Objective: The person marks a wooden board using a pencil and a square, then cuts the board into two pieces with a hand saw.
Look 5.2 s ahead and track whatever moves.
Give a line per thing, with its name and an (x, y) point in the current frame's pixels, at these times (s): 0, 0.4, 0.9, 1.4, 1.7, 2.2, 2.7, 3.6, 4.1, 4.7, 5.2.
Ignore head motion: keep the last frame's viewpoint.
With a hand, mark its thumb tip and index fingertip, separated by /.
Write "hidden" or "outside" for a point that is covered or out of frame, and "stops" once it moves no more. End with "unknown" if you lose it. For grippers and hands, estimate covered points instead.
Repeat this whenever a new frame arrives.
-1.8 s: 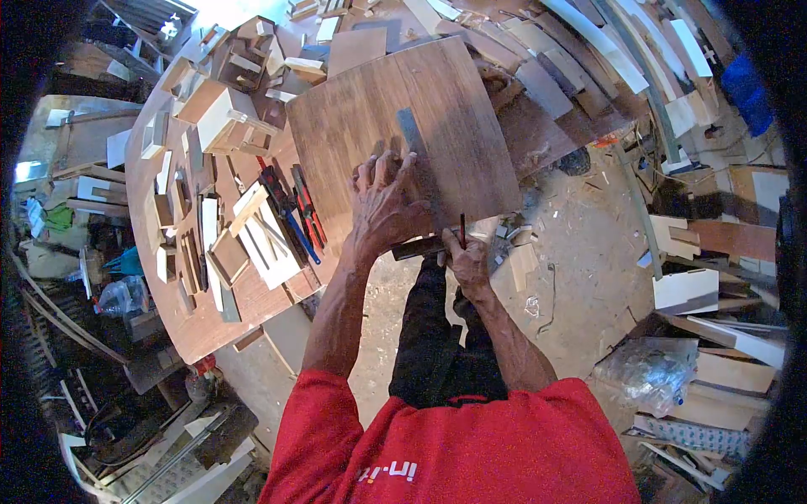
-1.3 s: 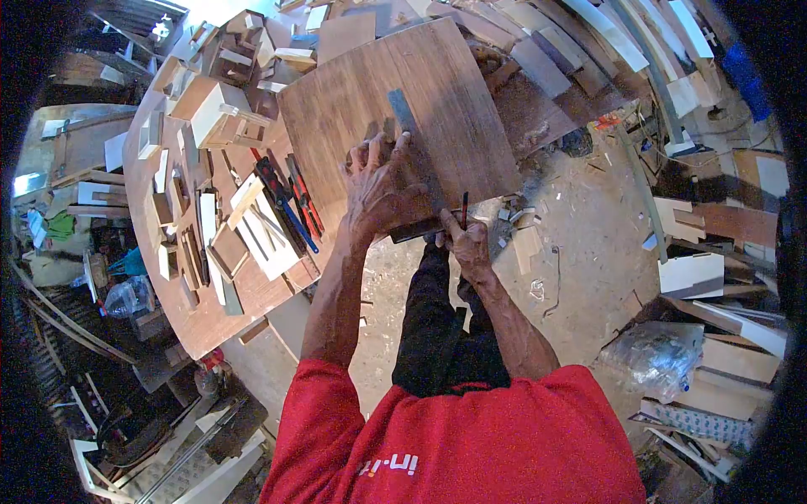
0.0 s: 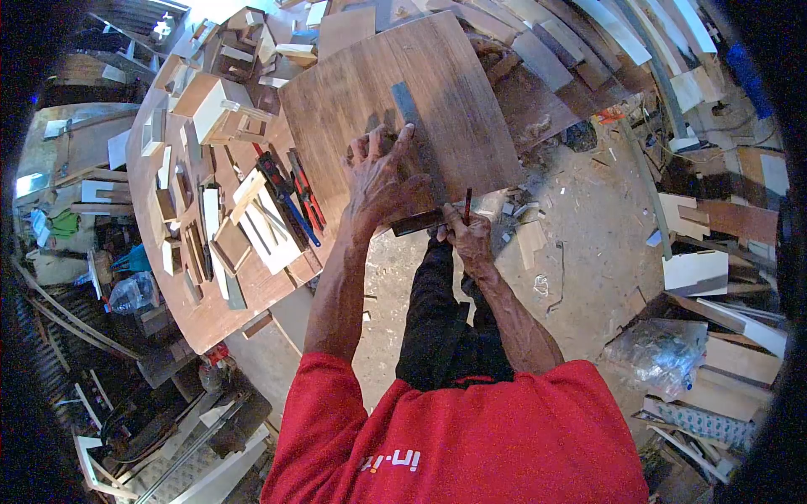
red pencil: (468, 207) (468, 204) (468, 203) (467, 204) (467, 204) (471, 207) (474, 208) (523, 206) (497, 224) (479, 209) (453, 150)
left hand: (424, 180)/(410, 128) (422, 181)/(410, 127) (420, 176)/(412, 121) (421, 171)/(412, 117) (423, 173)/(412, 117) (426, 179)/(412, 117) (426, 180)/(409, 117) (425, 177)/(408, 113) (424, 178)/(408, 113) (423, 169)/(409, 110) (413, 166)/(405, 117)
right hand: (445, 210)/(443, 229) (444, 208)/(444, 228) (448, 204)/(445, 227) (444, 208)/(445, 224) (443, 209)/(443, 226) (448, 211)/(447, 231) (452, 211)/(449, 233) (508, 197)/(486, 205) (478, 206)/(476, 201) (456, 192)/(455, 180) (438, 136)/(435, 131)

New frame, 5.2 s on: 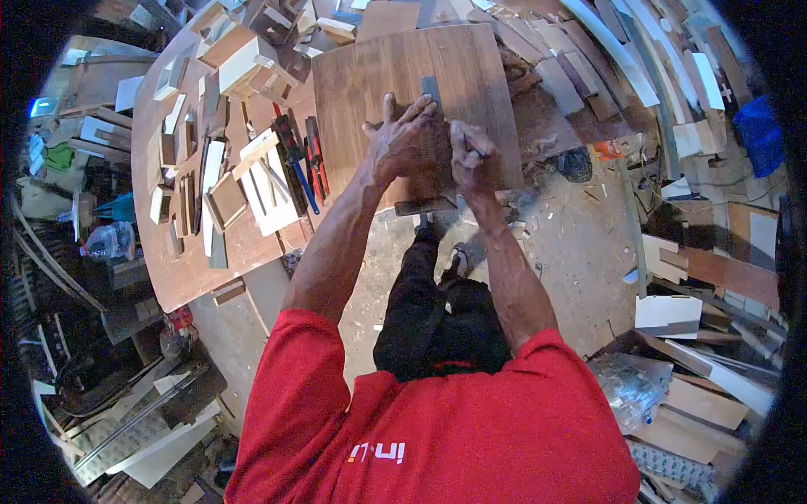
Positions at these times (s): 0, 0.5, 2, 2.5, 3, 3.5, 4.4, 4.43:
red pencil: (469, 144) (478, 213) (469, 152) (480, 210) (481, 219) (465, 142) (501, 235) (498, 235)
right hand: (459, 128)/(456, 124) (470, 202)/(468, 195) (461, 139)/(459, 132) (469, 195)/(468, 191) (475, 212)/(473, 203) (455, 128)/(452, 122) (477, 236)/(475, 239) (475, 230)/(470, 236)

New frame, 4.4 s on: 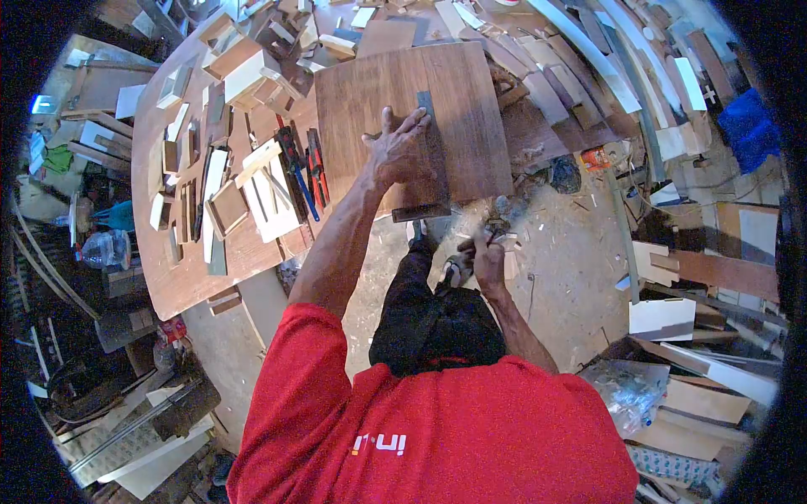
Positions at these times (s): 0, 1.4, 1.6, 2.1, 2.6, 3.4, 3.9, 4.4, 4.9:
metal try square with dark handle: (435, 163) (396, 169) (323, 182) (240, 208) (218, 199) (227, 187) (230, 202) stops
red pencil: (490, 239) (455, 228) (401, 220) hidden hidden hidden hidden hidden hidden
left hand: (431, 173)/(427, 118) (420, 194)/(417, 187) (358, 208)/(358, 208) (264, 238)/(267, 237) (226, 219)/(220, 215) (237, 213)/(227, 210) (290, 181)/(290, 176) (427, 159)/(431, 167) (448, 139)/(450, 150)
right hand: (468, 236)/(464, 241) (434, 226)/(435, 240) (394, 228)/(397, 242) (261, 214)/(267, 227) (244, 214)/(254, 217) (310, 209)/(309, 209) (369, 188)/(367, 189) (432, 214)/(432, 171) (471, 173)/(454, 143)

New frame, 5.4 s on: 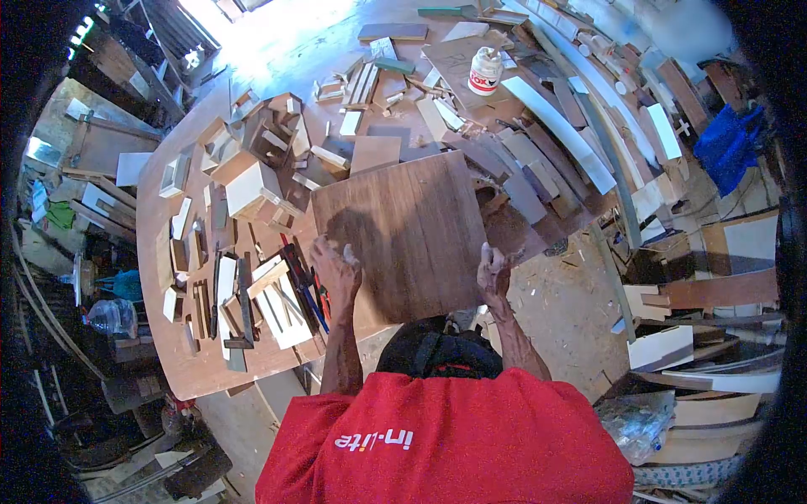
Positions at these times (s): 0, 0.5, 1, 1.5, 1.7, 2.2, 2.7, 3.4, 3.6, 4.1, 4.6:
large brown wooden board: (403, 237) (380, 223) (291, 265) (291, 291) (300, 299) (302, 348) (292, 363) (292, 344) (298, 329) (332, 315) (365, 306)
thin pale plywood strip: (376, 154) (376, 154) (376, 154) (367, 188) (368, 191) (381, 197) (282, 184) (249, 186) stops
hand saw with wooden handle: (492, 198) (492, 198) (492, 198) (492, 198) (492, 198) (492, 198) (492, 198) (492, 198) (492, 198) (421, 175) (489, 204)
left hand: (349, 246)/(328, 236) (293, 235)/(304, 243) (217, 327)/(228, 324) (226, 361)/(238, 359) (235, 371)/(243, 370) (262, 428)/(272, 423) (258, 440)/(266, 432) (246, 418)/(258, 411) (246, 399)/(255, 392) (266, 376)/(279, 376) (290, 359)/(304, 357)
right hand: (479, 244)/(482, 255) (496, 215)/(489, 224) (429, 205)/(436, 202) (379, 202)/(400, 184) (378, 198)/(400, 180) (401, 186)/(402, 186) (297, 186)/(296, 184) (255, 202)/(251, 191) (283, 176)/(282, 175) (473, 218)/(474, 203) (518, 263)/(521, 269)

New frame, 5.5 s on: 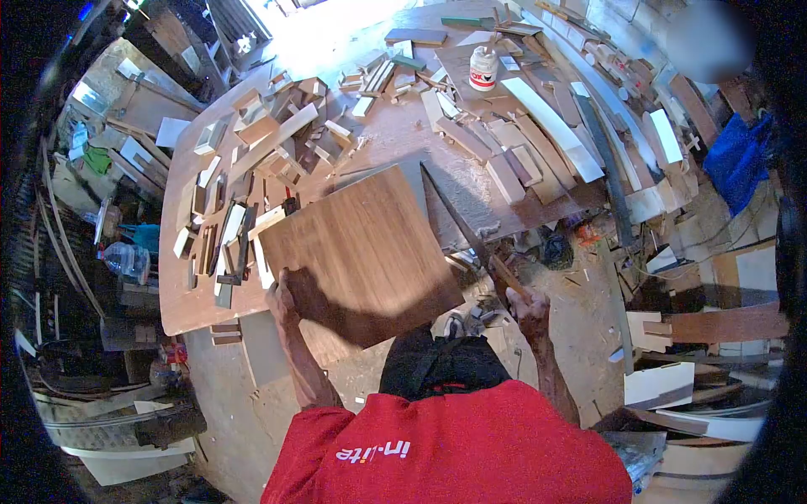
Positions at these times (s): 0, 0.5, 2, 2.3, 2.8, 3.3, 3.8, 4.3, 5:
large brown wooden board: (362, 262) (395, 222) (405, 215) (404, 216) (382, 187) (325, 103) (390, 177) (408, 209) (400, 209)
hand saw with wooden handle: (474, 239) (502, 224) (461, 244) (462, 242) (481, 211) (535, 221) (491, 225) (437, 229) (446, 224)
left hand: (280, 269)/(289, 278) (319, 217)/(320, 227) (354, 206)/(329, 213) (352, 208)/(326, 211) (312, 189)/(315, 200) (264, 139)/(269, 147) (310, 166)/(312, 179) (339, 191)/(336, 207) (329, 198)/(335, 205)
right hand: (508, 291)/(511, 303) (530, 291)/(526, 304) (482, 309)/(482, 324) (485, 312)/(483, 327) (504, 309)/(497, 325) (540, 323)/(527, 323) (508, 320)/(499, 333) (463, 299)/(458, 313) (465, 288)/(460, 302)

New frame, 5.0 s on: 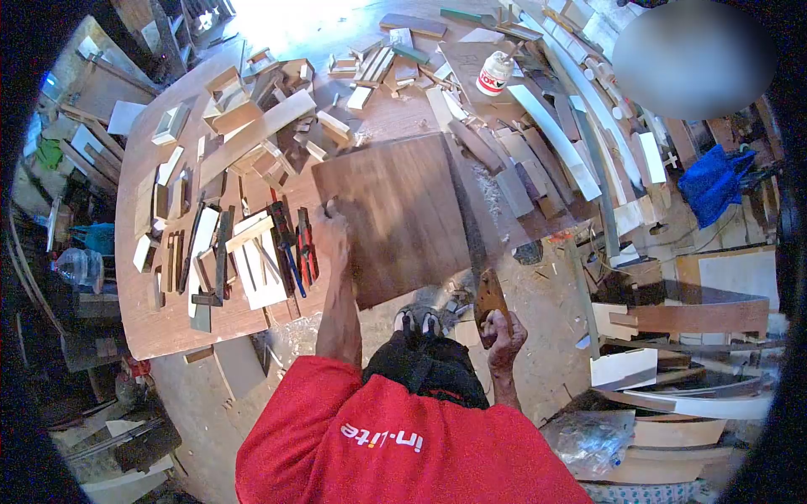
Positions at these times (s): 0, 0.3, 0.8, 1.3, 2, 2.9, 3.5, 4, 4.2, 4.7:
large brown wooden board: (403, 217) (422, 207) (407, 216) stops
hand saw with wooden handle: (477, 246) (486, 249) (493, 250) (527, 242) (537, 195) (479, 233) (471, 230) stops
left hand: (327, 205)/(331, 211) (363, 210)/(352, 207) (336, 214)/(319, 208) (340, 217)/(323, 209) (328, 209)/(321, 213) (402, 163)/(390, 142) (403, 159)/(393, 145) (407, 154)/(391, 144) (408, 150)/(393, 143) (412, 157)/(403, 149)
right hand: (499, 312)/(493, 324) (505, 315)/(498, 327) (508, 314)/(501, 325) (544, 309)/(535, 321) (578, 237)/(580, 241) (509, 290)/(501, 303) (494, 290)/(490, 303) (481, 293)/(486, 298) stops

